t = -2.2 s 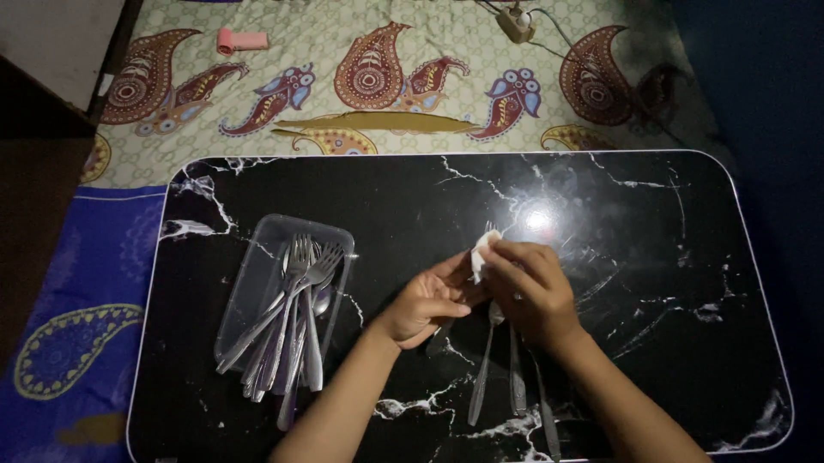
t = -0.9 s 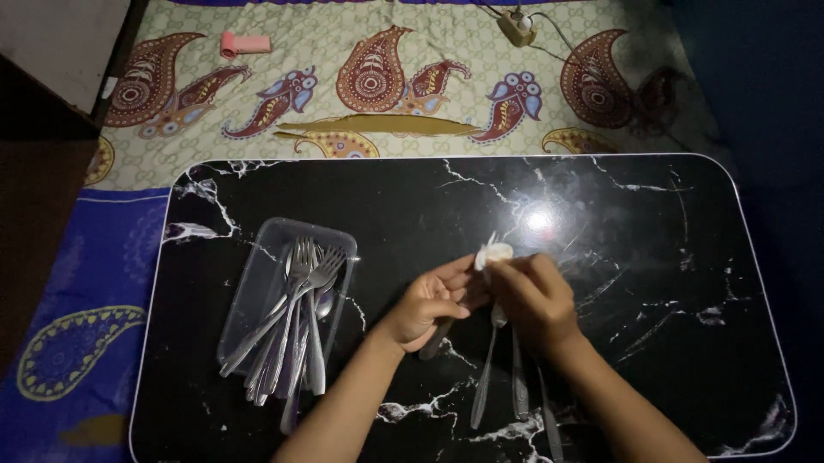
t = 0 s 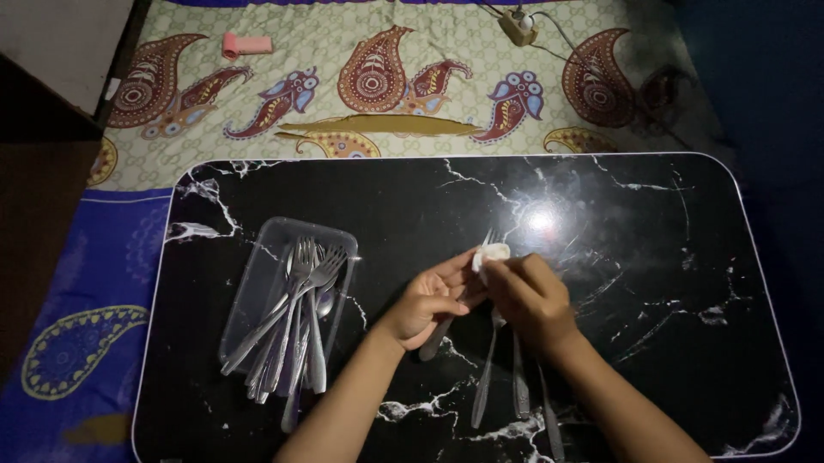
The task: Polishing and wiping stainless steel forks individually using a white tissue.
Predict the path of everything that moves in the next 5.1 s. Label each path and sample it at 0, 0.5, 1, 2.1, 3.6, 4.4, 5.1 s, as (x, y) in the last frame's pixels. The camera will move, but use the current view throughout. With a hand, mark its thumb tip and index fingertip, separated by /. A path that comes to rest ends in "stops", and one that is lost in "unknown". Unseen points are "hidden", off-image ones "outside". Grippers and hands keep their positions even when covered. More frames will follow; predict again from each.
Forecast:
left hand: (462, 311)/(483, 252) (463, 314)/(484, 256) (464, 314)/(486, 259) (468, 321)/(492, 266) (464, 313)/(483, 254) (461, 316)/(488, 263) (462, 318)/(489, 262)

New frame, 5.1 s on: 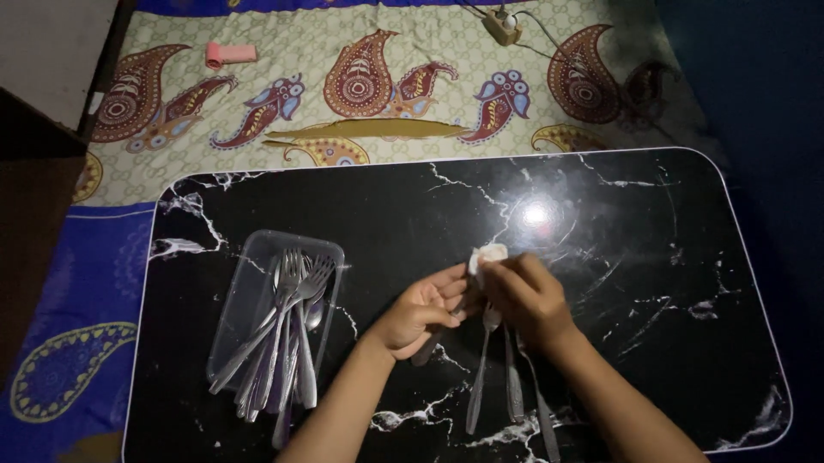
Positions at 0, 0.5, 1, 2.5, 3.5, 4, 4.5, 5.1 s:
white tissue: (488, 258) (482, 263) (483, 264) (478, 276) (502, 254) (505, 251) (478, 274) (469, 277)
left hand: (454, 324)/(479, 266) (453, 320)/(477, 258) (453, 321)/(477, 262) (453, 322)/(475, 265) (454, 331)/(482, 279) (456, 334)/(485, 281) (451, 326)/(479, 274) (451, 320)/(475, 260)
right hand: (489, 278)/(489, 260) (483, 283)/(482, 266) (485, 287)/(483, 266) (483, 295)/(481, 274) (504, 267)/(503, 253) (504, 264)/(507, 252) (482, 300)/(474, 278) (470, 303)/(475, 287)

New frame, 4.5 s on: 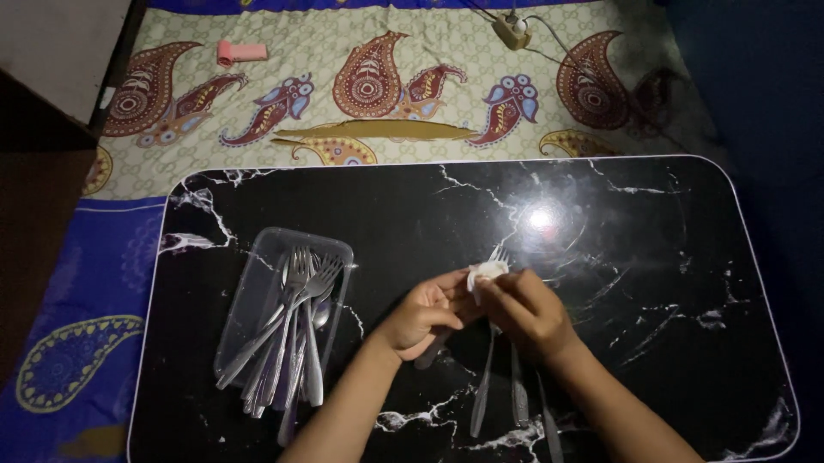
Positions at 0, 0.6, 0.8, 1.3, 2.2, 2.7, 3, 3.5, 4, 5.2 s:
white tissue: (487, 275) (478, 278) (480, 271) (477, 274) (469, 274) (471, 272) (494, 253) (479, 270) (481, 268) (454, 317)
left hand: (458, 326)/(487, 274) (458, 321)/(483, 260) (460, 322)/(483, 260) (458, 321)/(480, 259) (456, 317)/(477, 254) (455, 318)/(477, 256) (458, 316)/(479, 260) (453, 295)/(475, 258) (451, 288)/(474, 257) (418, 258)/(468, 249)
right hand: (490, 301)/(483, 278) (478, 303)/(483, 287) (484, 297)/(495, 283) (467, 300)/(469, 278) (480, 298)/(469, 278) (478, 298)/(470, 280) (498, 272)/(498, 256) (481, 292)/(479, 275) (485, 290)/(484, 275) (479, 349)/(461, 334)

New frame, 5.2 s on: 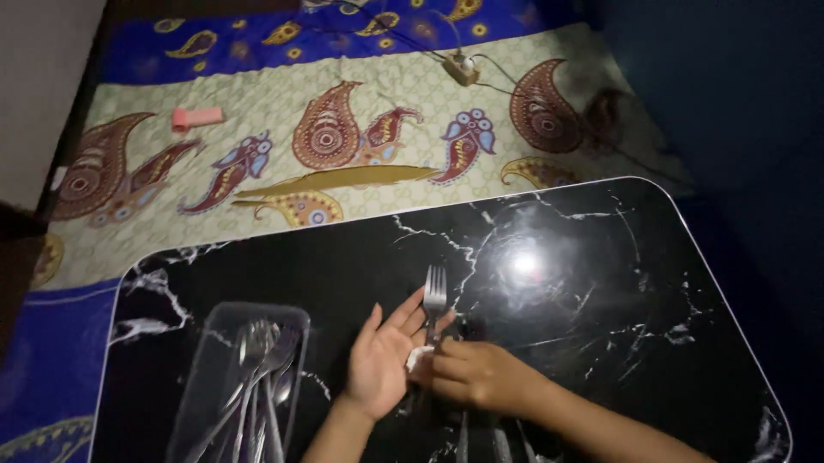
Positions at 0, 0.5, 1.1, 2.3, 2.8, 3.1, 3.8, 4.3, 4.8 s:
white tissue: (420, 361) (424, 365) (429, 369) (430, 405) (428, 393) (432, 367) (427, 396) (439, 342) (455, 314)
left hand: (378, 305)/(429, 290) (381, 305)/(432, 292) (374, 303)/(435, 293) (377, 303)/(442, 294) (375, 303)/(439, 293) (373, 303)/(441, 292) (371, 301)/(439, 291) (377, 301)/(444, 295) (439, 360)/(452, 311)
right hand: (447, 393)/(428, 379) (454, 399)/(435, 384) (453, 398)/(431, 385) (448, 433)/(438, 422) (452, 419)/(434, 406) (452, 396)/(430, 380) (448, 423)/(433, 410) (460, 377)/(440, 354) (465, 345)/(458, 318)

